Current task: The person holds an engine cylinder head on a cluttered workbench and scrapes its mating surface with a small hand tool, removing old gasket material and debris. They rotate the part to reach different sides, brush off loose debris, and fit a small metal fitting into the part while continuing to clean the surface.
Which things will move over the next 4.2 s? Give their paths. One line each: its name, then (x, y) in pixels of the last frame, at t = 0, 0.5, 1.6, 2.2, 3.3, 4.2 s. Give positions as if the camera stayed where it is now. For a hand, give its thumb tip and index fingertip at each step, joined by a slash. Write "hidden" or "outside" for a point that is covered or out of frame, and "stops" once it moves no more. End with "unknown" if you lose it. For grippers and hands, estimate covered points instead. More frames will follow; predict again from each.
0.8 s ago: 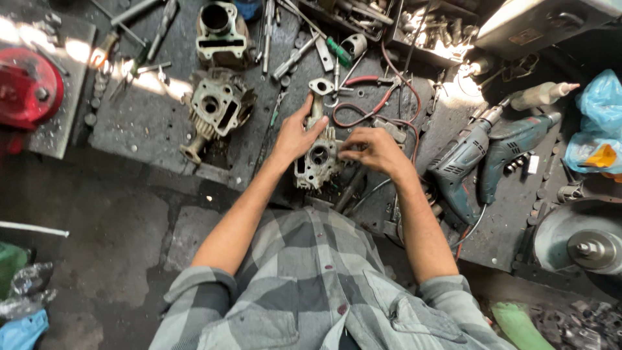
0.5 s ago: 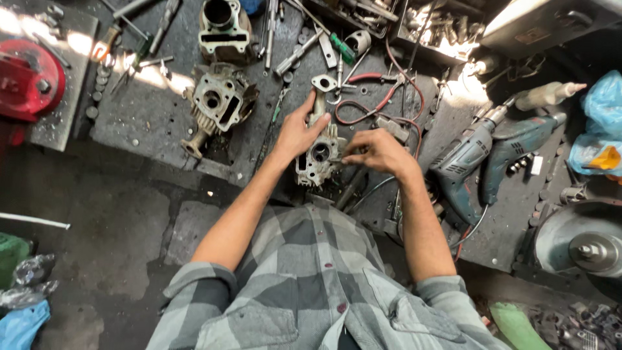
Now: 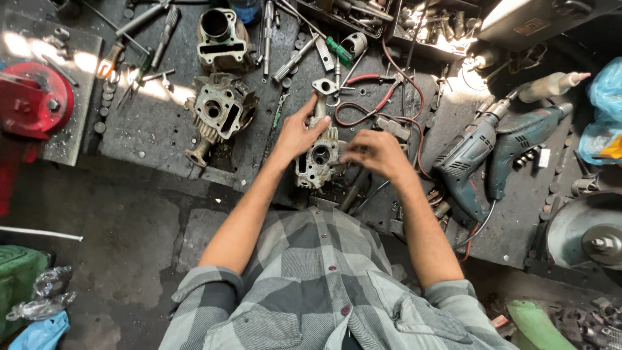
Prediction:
finned metal cylinder head with intake pipe: (319, 156) (319, 160) (317, 159) (316, 159) (314, 140) (311, 123)
small thin metal scraper: (339, 162) (366, 169) (345, 159) (343, 162) (350, 133) (344, 125)
left hand: (329, 121)/(315, 95) (344, 113)/(347, 106) (301, 160)/(287, 137) (306, 186)/(276, 150) (290, 148)/(284, 109) (287, 108)/(284, 81)
right hand: (345, 157)/(349, 147) (359, 181)/(361, 165) (349, 156)/(346, 149) (349, 167)/(346, 159) (351, 142)/(352, 128) (339, 128)/(337, 122)

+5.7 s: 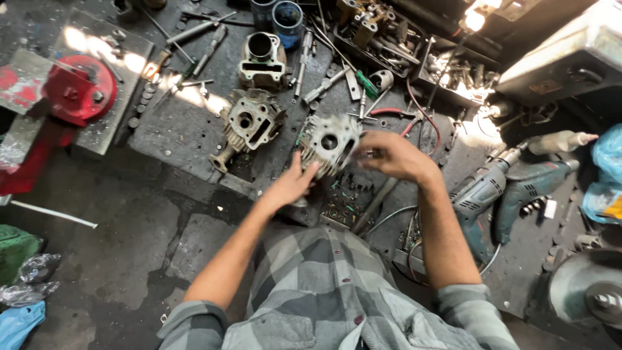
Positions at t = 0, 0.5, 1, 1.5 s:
finned metal cylinder head with intake pipe: (329, 143) (320, 160) stops
small thin metal scraper: (362, 156) (347, 159) (363, 149) (367, 151)
left hand: (316, 165)/(294, 152) (301, 175)/(289, 153) (301, 177)/(287, 157) (304, 181)/(288, 161)

